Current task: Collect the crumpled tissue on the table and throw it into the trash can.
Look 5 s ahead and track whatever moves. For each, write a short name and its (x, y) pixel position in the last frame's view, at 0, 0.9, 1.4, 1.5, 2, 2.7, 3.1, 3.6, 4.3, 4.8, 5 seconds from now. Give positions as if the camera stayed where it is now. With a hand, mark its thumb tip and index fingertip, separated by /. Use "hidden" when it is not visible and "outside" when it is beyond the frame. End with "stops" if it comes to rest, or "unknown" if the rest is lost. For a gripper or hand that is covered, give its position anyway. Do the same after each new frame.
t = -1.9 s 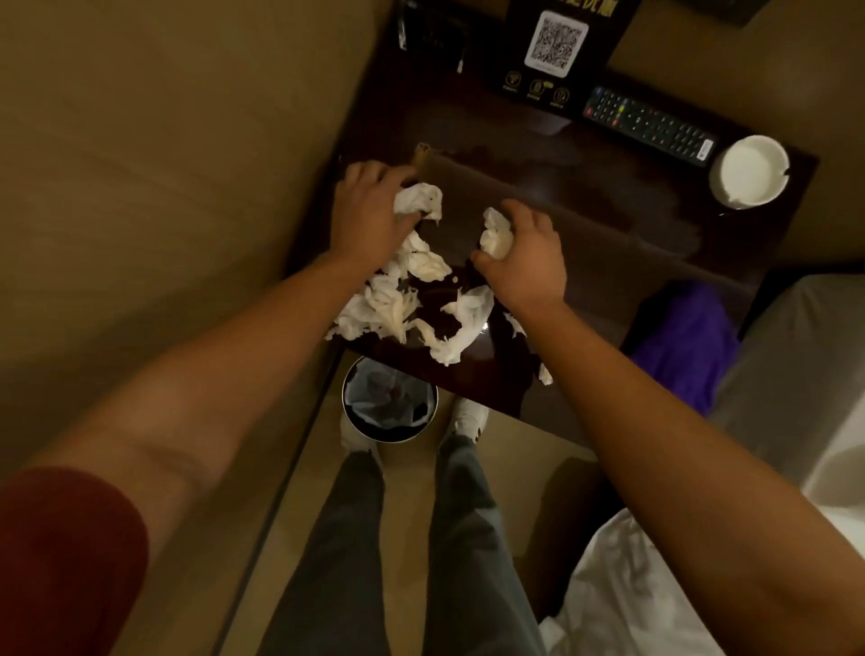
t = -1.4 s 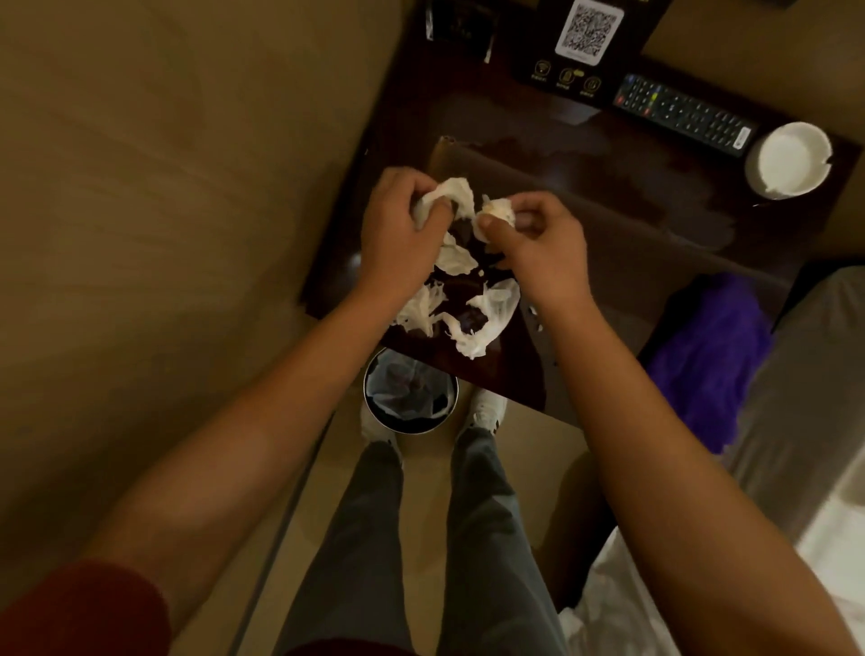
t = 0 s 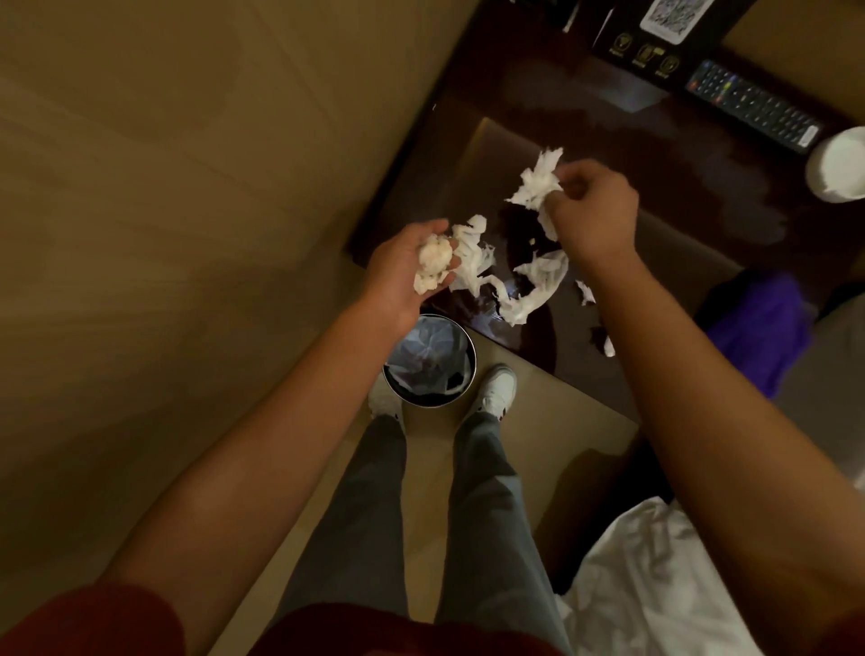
crumpled white tissue wad: (432, 262) (478, 290) (433, 306) (432, 309) (436, 323) (389, 312) (399, 304) (454, 299) hidden hidden hidden
ragged crumpled white tissue: (538, 184) (503, 262) hidden hidden hidden hidden hidden hidden hidden hidden hidden
curved twisted white tissue: (532, 288) (532, 288) (528, 292) (521, 296) (450, 311) hidden hidden hidden hidden hidden hidden
large crumpled white tissue: (470, 254) (470, 254) (470, 254) (470, 254) (470, 254) (435, 258) (453, 264) (528, 314) hidden hidden hidden
thin twisted white tissue strip: (585, 292) (585, 292) (585, 292) (585, 292) (585, 292) (585, 292) (585, 292) (585, 292) (609, 284) (607, 281) (605, 274)
small crumpled white tissue: (608, 346) (608, 346) (608, 346) (608, 346) (608, 346) (608, 346) (608, 346) (608, 346) (610, 336) (652, 315) (627, 288)
left hand: (437, 231)/(449, 229) (491, 225)/(506, 242) (441, 271)/(449, 275) (444, 276)/(448, 279) (445, 274)/(457, 279) (382, 286)/(390, 287) (388, 279)/(396, 273) (440, 275)/(462, 267) (611, 286)/(596, 261) (597, 279)/(588, 275) (588, 282)/(589, 271)
right hand: (556, 197)/(551, 177) (491, 285)/(499, 279) (508, 307)/(539, 258) (504, 314)/(527, 274) (451, 312)/(452, 296) (442, 282)/(445, 240) (471, 271)/(466, 256) (546, 300)/(523, 295) (608, 335)/(646, 314) (647, 317)/(664, 309) (625, 287)/(640, 287)

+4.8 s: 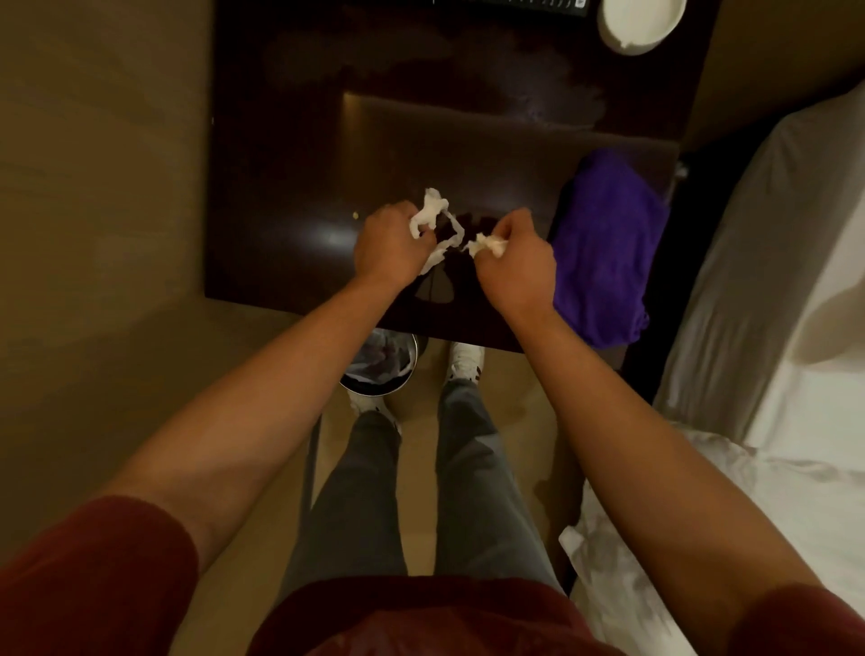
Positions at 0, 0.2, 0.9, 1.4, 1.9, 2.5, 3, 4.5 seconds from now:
crumpled white tissue wad: hidden hidden (342, 292) (324, 298) (315, 294) (295, 334) (309, 394) (367, 342)
thin twisted white tissue strip: (435, 227) (421, 224) (337, 267) (303, 260) (300, 270) hidden hidden hidden
small crumpled white tissue: (488, 245) (460, 227) (426, 257) (376, 249) (353, 211) (329, 301) (346, 382) hidden
left hand: (428, 228)/(421, 227) (415, 236)/(409, 225) (329, 274)/(332, 279) (312, 267)/(320, 276) (308, 285)/(302, 278) (291, 326)/(287, 313) (310, 381)/(310, 380) (358, 350)/(359, 343)
right hand: (483, 249)/(496, 235) (452, 227)/(475, 220) (416, 265)/(434, 251) (373, 255)/(385, 236) (365, 212)/(373, 205) (319, 315)/(315, 312) (343, 387)/(342, 388) (377, 345)/(381, 348)

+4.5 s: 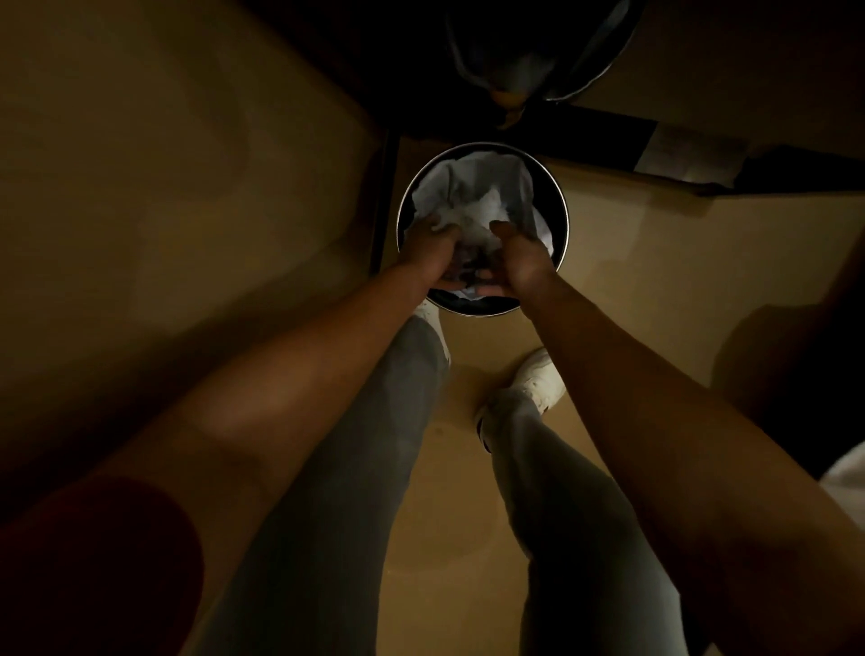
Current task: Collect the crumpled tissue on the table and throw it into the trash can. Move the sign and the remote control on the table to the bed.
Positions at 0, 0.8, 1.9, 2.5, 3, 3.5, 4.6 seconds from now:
crumpled white tissue wad: (466, 223) (485, 228) stops
left hand: (456, 235)/(453, 226) (478, 242)/(482, 213) unknown
right hand: (490, 226)/(488, 236) (593, 282)/(617, 231) unknown

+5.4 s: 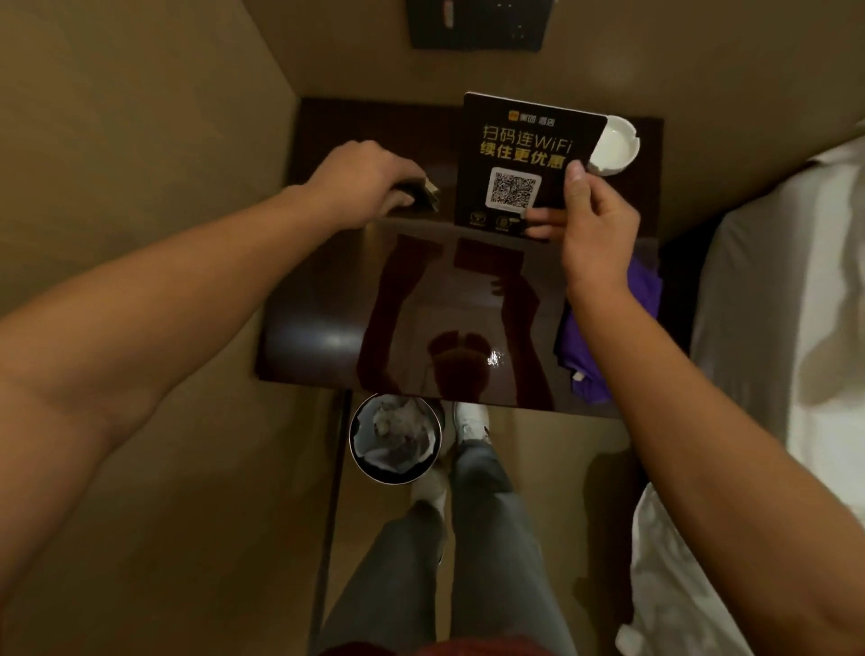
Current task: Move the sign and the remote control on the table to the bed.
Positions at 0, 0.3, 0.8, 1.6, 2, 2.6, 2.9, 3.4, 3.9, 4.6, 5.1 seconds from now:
black WiFi QR code sign: (522, 169) (578, 221) (729, 397) outside outside outside outside outside outside outside outside
small black acrylic card stand: (419, 193) (459, 237) (600, 357) outside outside outside outside outside outside outside outside
left hand: (412, 201)/(426, 177) (454, 246)/(475, 223) (598, 374)/(626, 356) outside outside outside outside outside outside outside outside
right hand: (574, 172)/(551, 177) (631, 248)/(604, 253) (811, 457)/(782, 455) outside outside outside outside outside outside outside outside

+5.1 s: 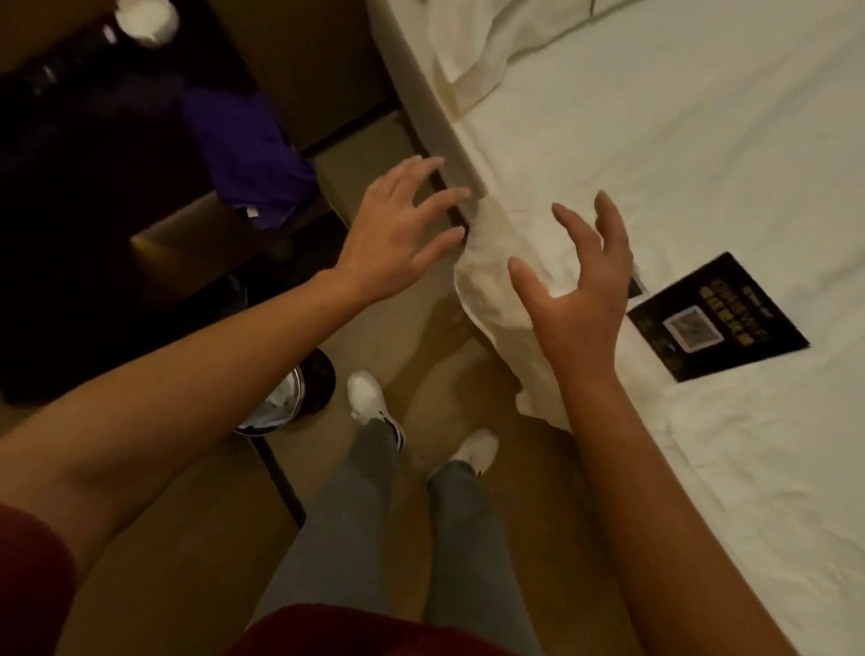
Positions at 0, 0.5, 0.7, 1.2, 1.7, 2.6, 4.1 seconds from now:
black remote control: (70, 57) (70, 57) (70, 57) (70, 57) (70, 57) (82, 47) (332, 145)
round white ashtray: (146, 19) (146, 19) (146, 19) (146, 19) (146, 19) (137, 5) (439, 153)
left hand: (460, 228)/(461, 189) (162, 113)/(152, 76) (86, 105)/(73, 71) (40, 67)/(15, 32) (71, 56)/(47, 17) (67, 64)/(53, 27) (312, 169)/(320, 127)
right hand: (517, 256)/(557, 209) (247, 141)/(273, 65) (190, 108)/(210, 33) (138, 49)/outside (124, 25)/outside (132, 35)/outside (398, 173)/(443, 105)

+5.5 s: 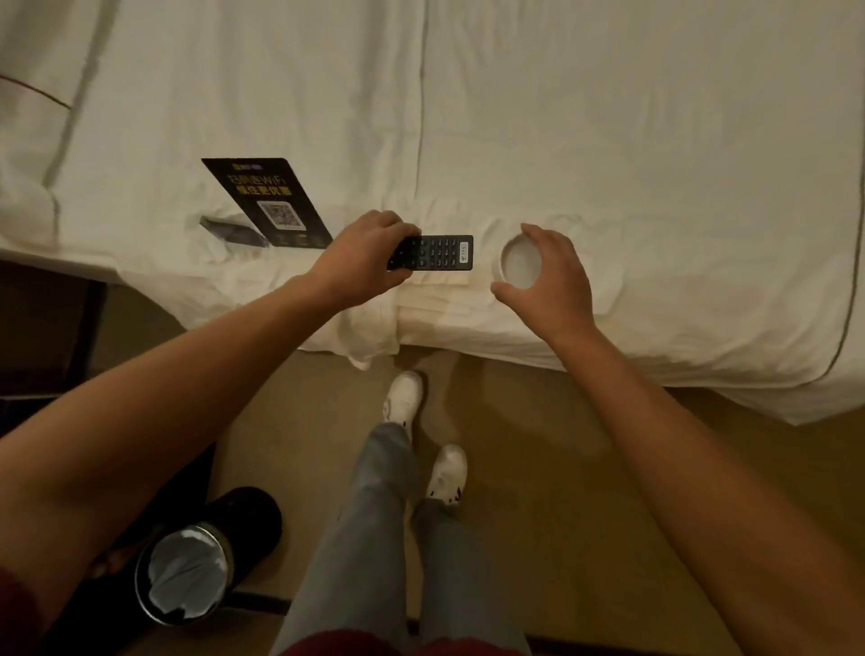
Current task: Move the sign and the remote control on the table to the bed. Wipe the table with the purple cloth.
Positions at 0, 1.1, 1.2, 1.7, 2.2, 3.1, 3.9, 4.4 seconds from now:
black remote control: (424, 253) (442, 257) (442, 258) (441, 260) (439, 253) (445, 239) stops
left hand: (408, 268)/(416, 234) (430, 250)/(435, 230) (430, 251)/(434, 232) (433, 258)/(435, 233) (439, 254)/(431, 232) (225, 325)/(206, 306) outside outside
right hand: (493, 287)/(524, 229) (490, 273)/(514, 231) (491, 274)/(514, 232) (488, 275)/(519, 230) (492, 266)/(527, 223) (305, 296)/(306, 250) outside outside

